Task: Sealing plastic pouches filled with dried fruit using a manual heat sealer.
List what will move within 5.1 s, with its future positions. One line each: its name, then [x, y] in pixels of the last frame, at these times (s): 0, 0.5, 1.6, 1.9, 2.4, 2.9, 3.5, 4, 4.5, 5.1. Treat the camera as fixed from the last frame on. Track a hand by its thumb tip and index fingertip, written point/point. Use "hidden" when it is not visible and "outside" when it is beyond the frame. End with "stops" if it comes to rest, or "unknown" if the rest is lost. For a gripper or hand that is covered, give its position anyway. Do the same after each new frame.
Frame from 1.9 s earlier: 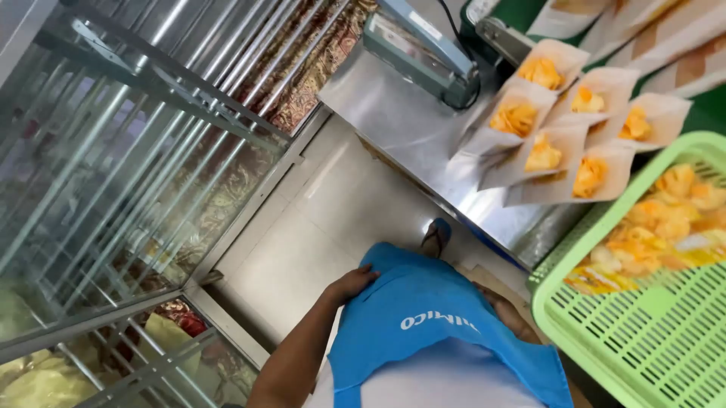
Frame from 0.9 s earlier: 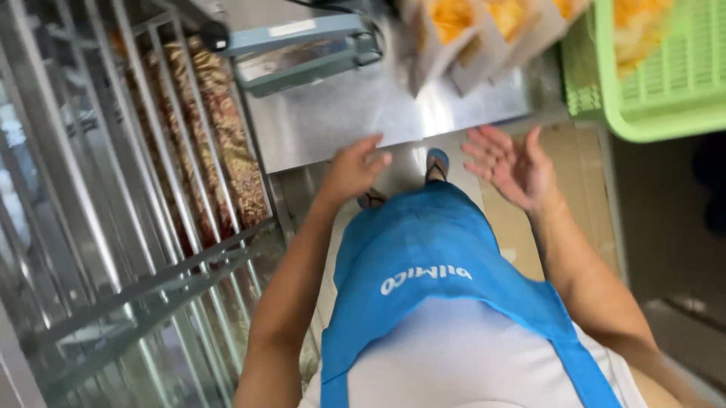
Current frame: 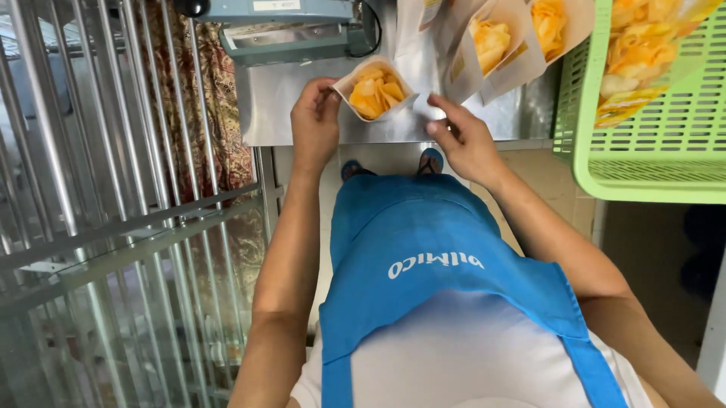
white pouch of dried fruit: [374, 91] [367, 84] [372, 79] [379, 81] [371, 79] [376, 85] [373, 87] [378, 88] [384, 89] [384, 104]
left hand: [335, 95]/[338, 84] [319, 90]/[323, 68] [328, 76]/[332, 63] [337, 76]/[340, 72] [334, 83]/[335, 66] [349, 85]/[349, 78] [334, 71]/[332, 72] [351, 85]/[346, 81] [361, 90]/[358, 75] [362, 84]/[360, 87]
right hand: [431, 125]/[431, 96] [402, 92]/[402, 74] [394, 84]/[403, 73] [407, 78]/[414, 72] [399, 84]/[406, 79] [393, 88]/[399, 80] [402, 74]/[414, 76] [393, 92]/[405, 83] [404, 83]/[415, 82] [407, 83]/[416, 87]

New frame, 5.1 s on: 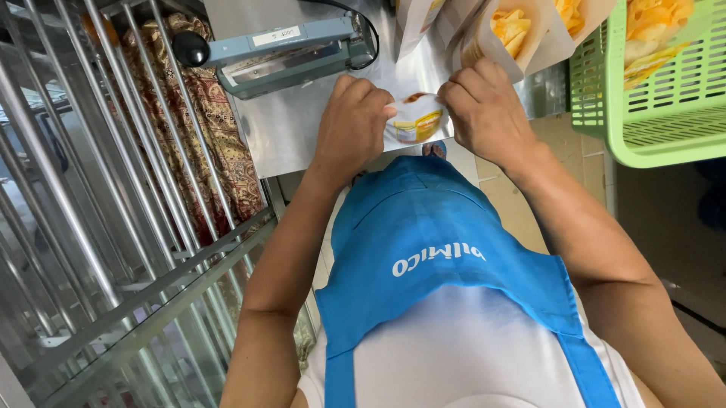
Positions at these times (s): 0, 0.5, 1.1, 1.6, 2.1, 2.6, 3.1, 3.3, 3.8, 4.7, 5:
white pouch of dried fruit: [414, 117] [413, 95] [416, 103] [417, 106] [415, 111] [414, 106] [411, 104] [406, 108] [367, 143] [91, 260] hidden
left hand: [394, 104]/[389, 105] [393, 90]/[388, 94] [392, 92]/[392, 96] [397, 100]/[397, 104] [398, 97]/[402, 103] [397, 97]/[402, 101] [392, 106]/[380, 106] [384, 111]/[364, 115] [398, 118]/[383, 119] [88, 259]/[85, 273] unknown
right hand: [438, 93]/[448, 95] [430, 83]/[447, 83] [441, 82]/[450, 94] [423, 88]/[431, 95] [421, 88]/[425, 98] [420, 90]/[426, 97] [426, 94]/[438, 93] [436, 96]/[456, 95] [414, 101]/[428, 103] [361, 181]/[356, 170] [350, 174]/[346, 166]

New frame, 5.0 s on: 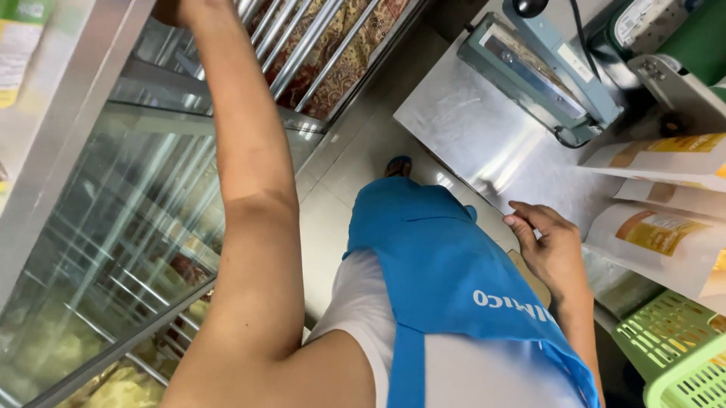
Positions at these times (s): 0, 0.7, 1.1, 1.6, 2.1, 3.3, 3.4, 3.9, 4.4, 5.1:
white pouch of dried fruit: [658, 240] [658, 240] [652, 243] [551, 193] [563, 200] [555, 203] [562, 201] [559, 203] [557, 196] [555, 194]
right hand: [506, 215]/[507, 206] [637, 237]/[647, 231] [684, 278]/[685, 284] [652, 291]/[706, 278] [642, 254]/[646, 243] [619, 247]/[627, 234] [647, 252]/[650, 248] [647, 250]/[647, 251] [637, 257]/[660, 242] [638, 248]/[647, 239]

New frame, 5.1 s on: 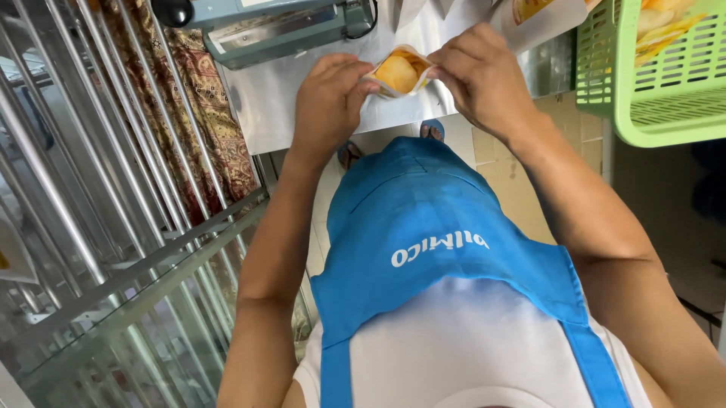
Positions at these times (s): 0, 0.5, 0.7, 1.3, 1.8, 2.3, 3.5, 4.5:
left hand: [376, 81]/[370, 67] [386, 85]/[383, 81] [379, 76]/[373, 80] [379, 84]/[373, 66] [385, 71]/[379, 79] [391, 71]/[395, 71] [395, 63]/[405, 65] [378, 73]/[355, 80]
right hand: [426, 71]/[429, 55] [421, 80]/[430, 70] [426, 66]/[442, 66] [428, 70]/[434, 53] [422, 66]/[436, 66] [423, 67]/[439, 68] [424, 59]/[428, 70] [424, 62]/[449, 58]

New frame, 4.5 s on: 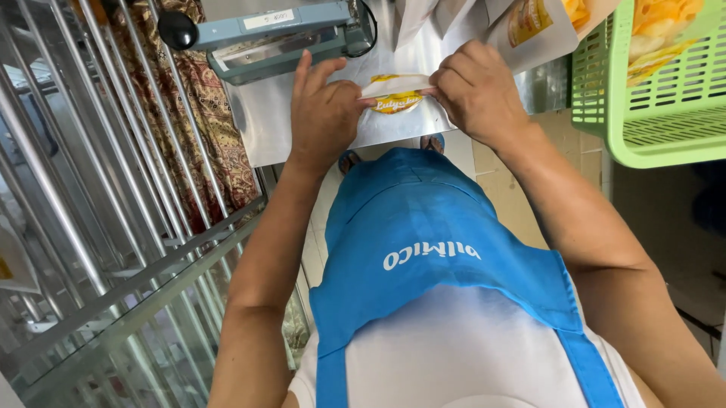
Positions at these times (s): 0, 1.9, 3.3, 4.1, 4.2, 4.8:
white pouch of dried fruit: [413, 17] [413, 17] [374, 78] [376, 77] [382, 83] [375, 78]
right hand: [421, 87]/[445, 82] [352, 165]/[358, 161] [417, 78]/[405, 75] [406, 77]/[412, 73] [404, 83]/[408, 75] [406, 89]/[406, 64]

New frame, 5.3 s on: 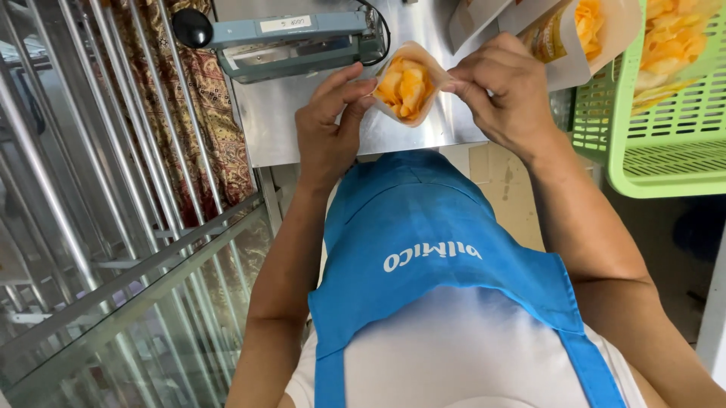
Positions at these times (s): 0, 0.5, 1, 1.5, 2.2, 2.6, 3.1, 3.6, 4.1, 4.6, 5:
white pouch of dried fruit: [406, 86] [400, 87] [402, 92] [405, 95] [409, 97] [412, 94] [414, 92] [413, 98] [411, 104] [420, 100] [420, 103]
left hand: [365, 96]/[370, 83] [371, 100]/[371, 95] [373, 99]/[372, 93] [374, 107]/[377, 104] [382, 97]/[380, 97] [387, 101]/[385, 96] [402, 115]/[392, 85] [391, 91]/[381, 100] [391, 91]/[381, 100] [422, 117]/[404, 78] [404, 98]/[399, 96]
right hand: [441, 86]/[449, 78] [429, 91]/[442, 87] [434, 87]/[443, 81] [434, 102]/[438, 88] [434, 86]/[440, 84] [436, 96]/[438, 82] [431, 111]/[428, 67] [432, 87]/[444, 85] [427, 86]/[444, 86] [440, 81]/[453, 83] [436, 92]/[450, 91]

